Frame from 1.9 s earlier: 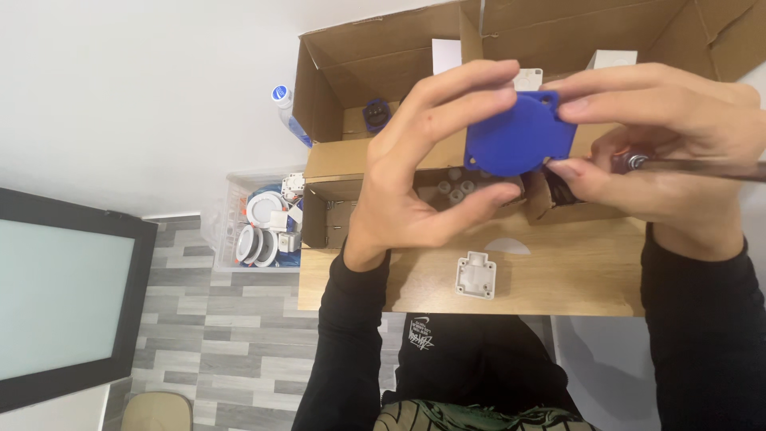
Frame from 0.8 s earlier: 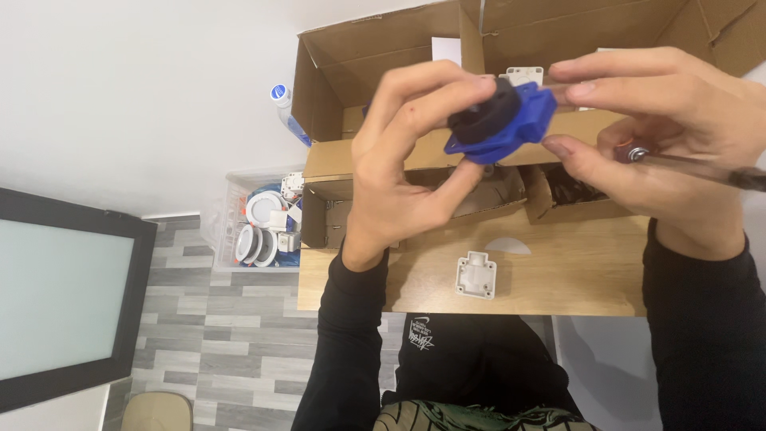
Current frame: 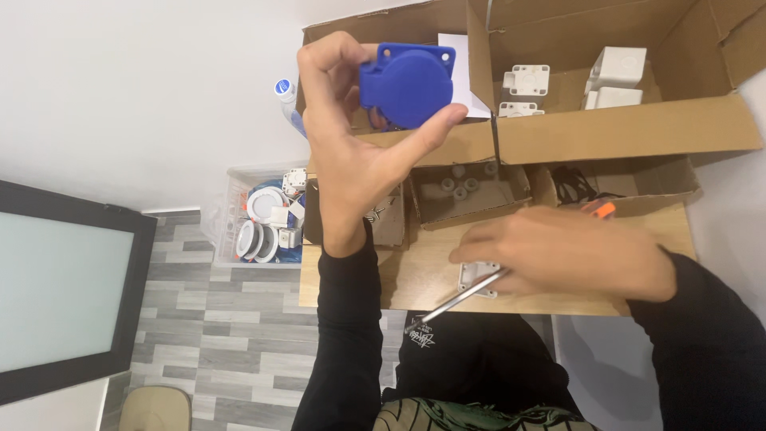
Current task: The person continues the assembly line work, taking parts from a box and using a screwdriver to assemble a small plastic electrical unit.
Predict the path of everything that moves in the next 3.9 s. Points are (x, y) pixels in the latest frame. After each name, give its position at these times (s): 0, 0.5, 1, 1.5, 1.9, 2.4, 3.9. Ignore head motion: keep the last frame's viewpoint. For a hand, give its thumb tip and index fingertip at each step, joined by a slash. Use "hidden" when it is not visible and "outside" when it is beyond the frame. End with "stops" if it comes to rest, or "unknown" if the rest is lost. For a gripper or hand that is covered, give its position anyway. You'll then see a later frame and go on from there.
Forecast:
blue round-lidded socket with black back: (409, 86) (380, 75) (366, 101) (395, 102) stops
white plastic socket housing: (478, 278) (469, 285) (490, 256) (518, 183) (519, 176) (517, 177) (447, 281)
orange-handled screwdriver: (503, 273) (488, 273) (526, 258) (594, 233) (601, 246) (614, 252) (604, 283)
left hand: (461, 116)/(366, 61) (413, 71)/(380, 39) (368, 108)/(352, 90) (468, 171)/(461, 107) (513, 220)/(531, 118) (493, 225)/(537, 125) (473, 315)/(467, 249)
right hand: (490, 283)/(461, 264) (476, 313)/(470, 265) (510, 283)/(482, 234) (540, 220)/(532, 159) (528, 221)/(555, 164) (512, 251)/(577, 185) (594, 296)/(586, 255)

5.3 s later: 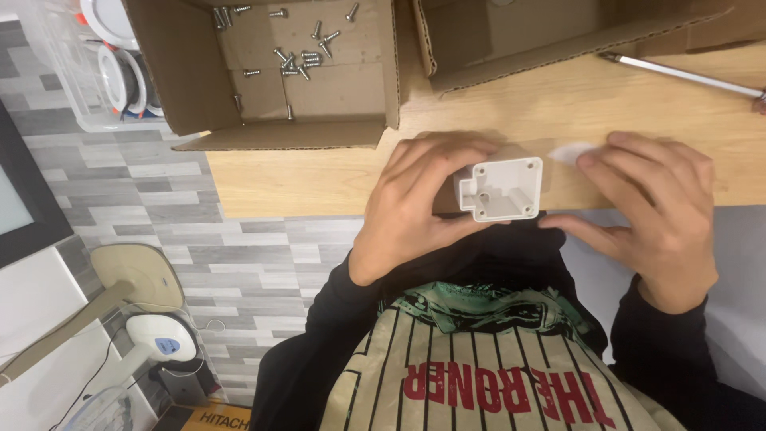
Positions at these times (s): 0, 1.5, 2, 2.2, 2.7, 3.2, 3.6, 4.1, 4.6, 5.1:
white plastic socket housing: (503, 190) (514, 182) (520, 175) (523, 177) (541, 187) (551, 187) stops
left hand: (509, 217)/(484, 155) (544, 225)/(499, 136) (546, 208)/(523, 127) (540, 209)/(526, 125) (540, 227)/(558, 127) (534, 216)/(566, 120) (533, 216)/(566, 123) (537, 213)/(561, 125) (546, 214)/(558, 129) (545, 213)/(561, 129)
right hand: (540, 212)/(582, 160) (540, 195)/(536, 172) (534, 188)/(527, 172) (535, 182)/(529, 167) (549, 172)/(551, 165) (555, 164)/(549, 157) (557, 165)/(550, 161) (557, 165)/(553, 161) stops

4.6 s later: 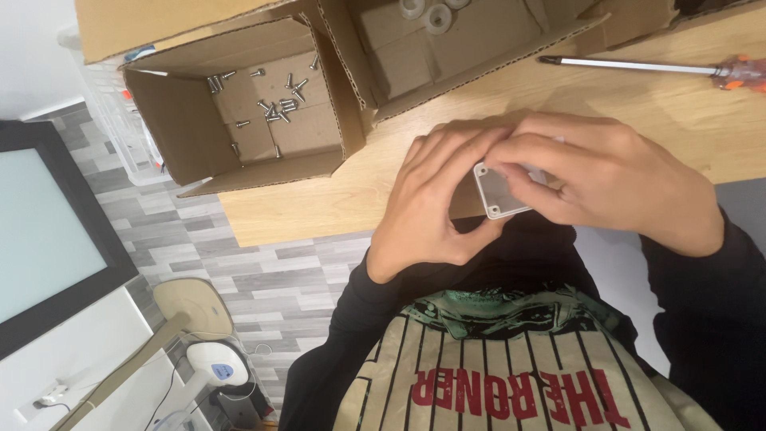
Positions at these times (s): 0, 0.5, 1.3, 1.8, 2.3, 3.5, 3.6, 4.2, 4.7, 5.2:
right hand: (500, 166)/(497, 164) (505, 162)/(504, 166) (507, 162)/(508, 168) (507, 164)/(505, 168) (508, 166)/(511, 171) (511, 165)/(515, 174) (510, 166)/(518, 176) (508, 169)/(513, 176) stops

